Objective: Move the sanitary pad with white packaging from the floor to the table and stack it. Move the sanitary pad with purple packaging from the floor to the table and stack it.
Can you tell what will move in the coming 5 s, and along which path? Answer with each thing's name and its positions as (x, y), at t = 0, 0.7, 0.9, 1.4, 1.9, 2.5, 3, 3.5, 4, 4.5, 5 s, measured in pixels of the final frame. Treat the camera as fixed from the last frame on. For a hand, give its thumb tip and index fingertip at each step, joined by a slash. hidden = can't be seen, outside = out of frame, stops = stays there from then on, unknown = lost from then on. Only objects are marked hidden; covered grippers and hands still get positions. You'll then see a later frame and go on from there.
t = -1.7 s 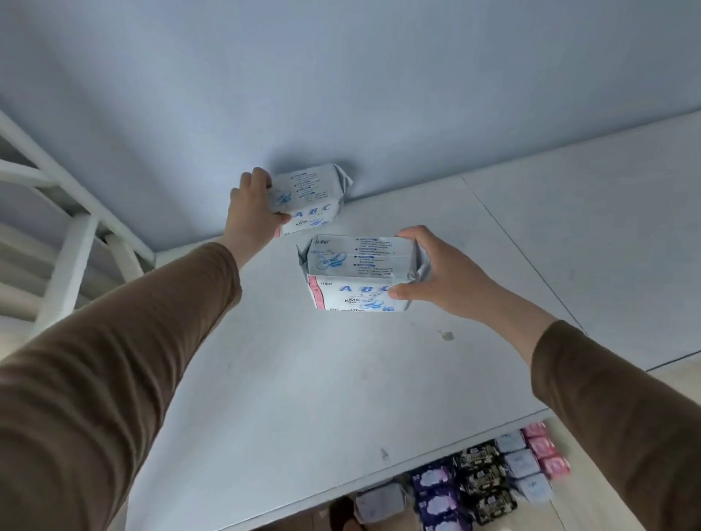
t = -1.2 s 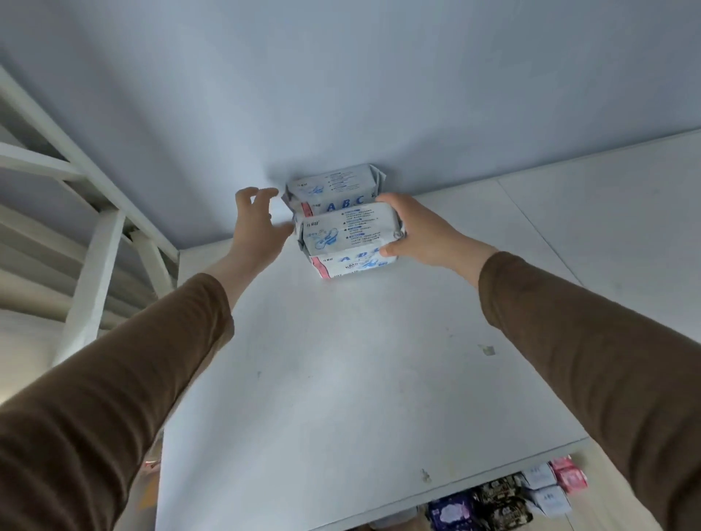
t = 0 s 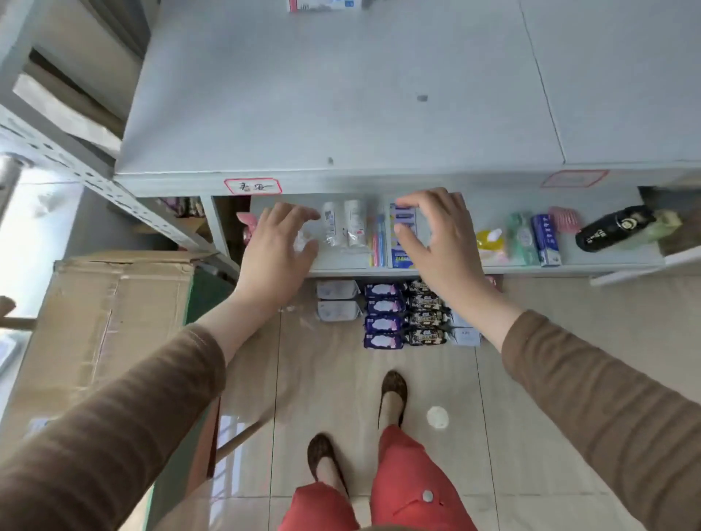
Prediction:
white ABC sanitary pad pack: (337, 289) (337, 289) (337, 289) (341, 291) (321, 310) (286, 269) (325, 52) outside outside outside outside
white ABC sanitary pad pack: (338, 310) (338, 310) (338, 310) (330, 320) (336, 347) (419, 278) (481, 105) (410, 35) (334, 29) (328, 23) (333, 22)
left hand: (312, 240)/(316, 217) (315, 346)/(310, 331) (319, 324)/(313, 312) (332, 300)/(324, 279) (312, 328)/(302, 307) (272, 298)/(243, 248) (300, 97)/(264, 34) (313, 1)/outside outside (267, 59)/(255, 30) (353, 220)/(346, 194)
right hand: (403, 224)/(402, 206) (354, 340)/(359, 319) (354, 330)/(354, 309) (342, 329)/(344, 312) (352, 358)/(352, 337) (441, 309)/(455, 242) (509, 128)/(525, 67) (434, 55)/(451, 4) (365, 43)/outside (360, 32)/outside (437, 188)/(437, 163)

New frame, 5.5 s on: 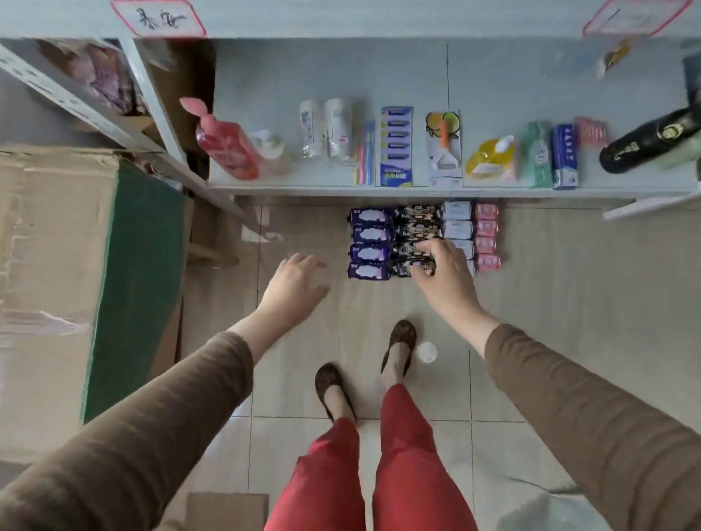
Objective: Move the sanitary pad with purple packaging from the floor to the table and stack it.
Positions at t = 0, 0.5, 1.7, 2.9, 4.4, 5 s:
purple sanitary pad pack: (370, 254) (370, 254) (348, 264) outside outside outside
purple sanitary pad pack: (369, 270) (369, 270) (394, 289) outside outside outside
left hand: (327, 288)/(323, 266) (348, 291)/(345, 272) (338, 277)/(330, 266) outside outside outside
right hand: (417, 268)/(418, 250) (388, 294)/(391, 274) (403, 305)/(411, 286) outside outside outside

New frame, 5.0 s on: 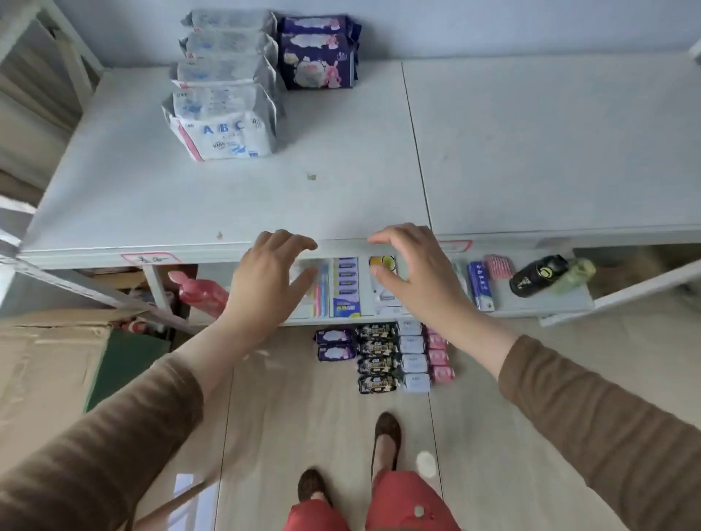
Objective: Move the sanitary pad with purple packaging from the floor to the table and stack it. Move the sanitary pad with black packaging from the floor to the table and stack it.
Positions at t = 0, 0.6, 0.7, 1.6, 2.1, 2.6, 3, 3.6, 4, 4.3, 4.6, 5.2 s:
purple sanitary pad pack: (334, 336) (334, 336) (334, 336) (334, 335) (313, 369) (342, 241) (341, 90) (323, 66) (322, 57) stops
purple sanitary pad pack: (336, 353) (336, 353) (336, 353) (325, 366) (361, 382) (476, 291) (411, 151) (351, 115) (319, 96) stops
left hand: (313, 266)/(312, 248) (311, 402)/(306, 385) (316, 395)/(309, 377) (326, 345)/(321, 331) (307, 386)/(301, 370) (326, 272)/(310, 235) (314, 102)/(307, 67) (300, 71)/(301, 44) (270, 44)/(273, 31) (267, 78)/(267, 63) (298, 142)/(295, 120) (358, 383)/(356, 362)
right hand: (376, 267)/(375, 243) (357, 391)/(358, 372) (357, 389)/(359, 369) (337, 366)/(336, 355) (373, 397)/(373, 371) (492, 310)/(511, 261) (422, 163)/(446, 131) (366, 128)/(382, 102) (335, 103)/(343, 76) (336, 105)/(352, 68) (364, 145)/(372, 114) (430, 378)/(430, 357)

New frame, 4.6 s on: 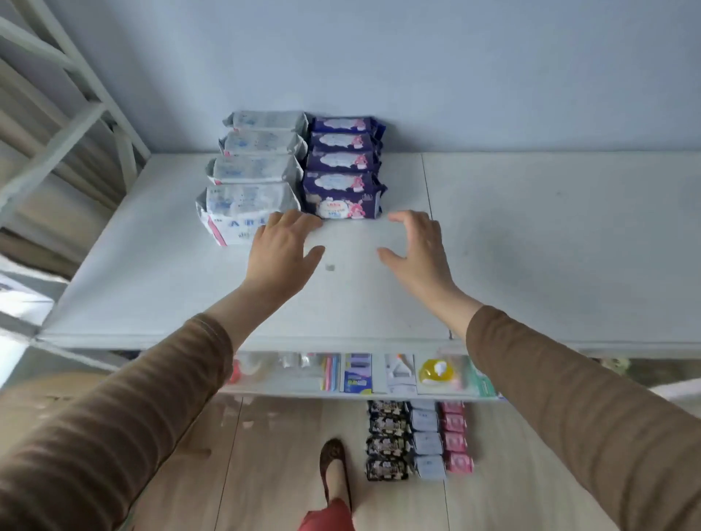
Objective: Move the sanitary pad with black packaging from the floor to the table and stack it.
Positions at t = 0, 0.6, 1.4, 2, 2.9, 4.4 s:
black sanitary pad pack: (388, 447) (388, 447) (388, 447) (391, 455) (349, 425) (415, 132)
black sanitary pad pack: (387, 470) (387, 470) (387, 470) (380, 491) (470, 508) (441, 153)
left hand: (318, 248)/(317, 226) (365, 500)/(365, 472) (372, 481)/(364, 459) (380, 470)/(374, 454) (333, 456)/(324, 418) (396, 133)/(393, 117)
right hand: (383, 251)/(392, 222) (447, 501)/(447, 473) (408, 489)/(410, 463) (387, 502)/(391, 484) (489, 505)/(494, 452) (452, 181)/(460, 171)

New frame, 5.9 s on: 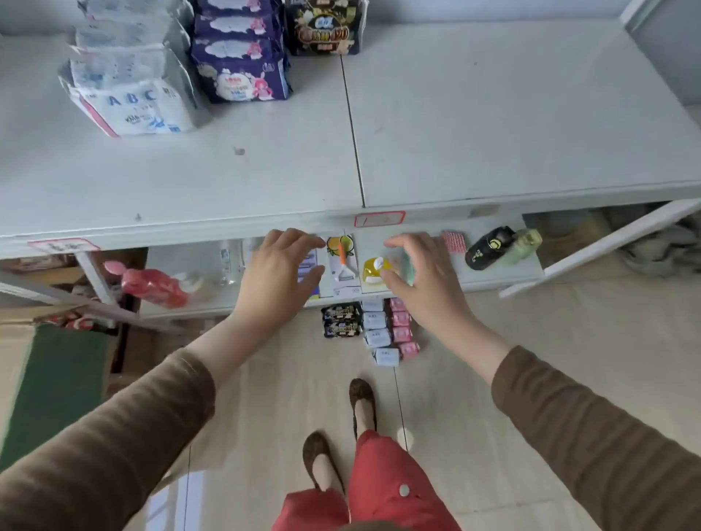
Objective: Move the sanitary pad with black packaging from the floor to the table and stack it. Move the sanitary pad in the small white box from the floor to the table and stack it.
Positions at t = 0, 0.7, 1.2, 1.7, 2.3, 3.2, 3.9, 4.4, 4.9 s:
black sanitary pad pack: (341, 312) (341, 312) (341, 314) (337, 326) (346, 316) (354, 27) (328, 21) stops
black sanitary pad pack: (342, 328) (342, 328) (342, 332) (338, 351) (393, 349) (413, 83) (343, 56) (330, 54) (342, 61)
left hand: (319, 266)/(320, 246) (335, 371)/(329, 356) (335, 325)/(326, 310) (328, 336)/(323, 323) (334, 338)/(321, 317) (338, 36)/(323, 0) (315, 28)/(298, 5) (298, 32)/(288, 11) (392, 189)/(386, 168)
right hand: (386, 271)/(388, 247) (379, 371)/(380, 354) (358, 337)/(355, 326) (350, 356)/(350, 343) (412, 357)/(414, 318) (437, 85)/(442, 59) (361, 63)/(370, 44) (350, 68)/(373, 38) (465, 162)/(464, 131)

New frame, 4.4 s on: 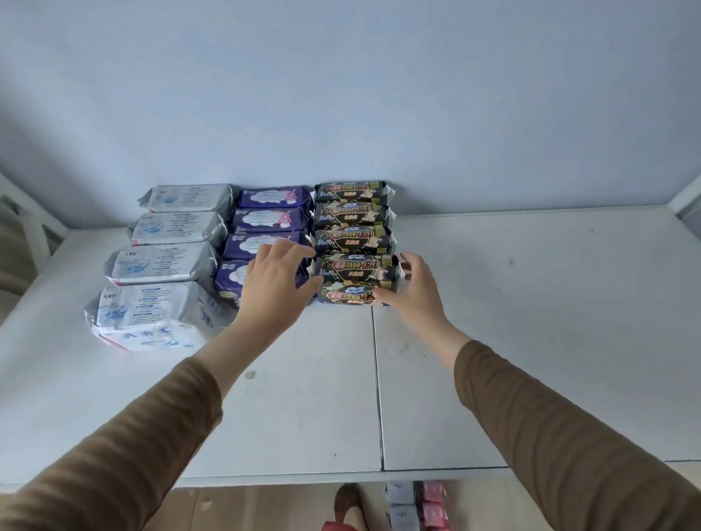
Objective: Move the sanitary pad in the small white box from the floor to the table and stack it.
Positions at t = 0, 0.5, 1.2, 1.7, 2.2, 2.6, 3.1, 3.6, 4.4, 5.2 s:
small white ABC box pack: (403, 517) (403, 517) (403, 517) (403, 517) (408, 521) outside outside (543, 465) (431, 202) (433, 189)
small white ABC box pack: outside outside outside outside outside outside outside (603, 423) (490, 287) (412, 231)
left hand: (319, 276)/(311, 254) (416, 492)/(409, 461) outside outside outside/(397, 510) outside outside (531, 495)/(509, 425) (422, 214)/(415, 186) (403, 228)/(400, 207)
right hand: (373, 292)/(398, 259) (512, 481)/(508, 440) outside outside outside outside outside outside (531, 296)/(534, 267) (431, 241)/(441, 219)

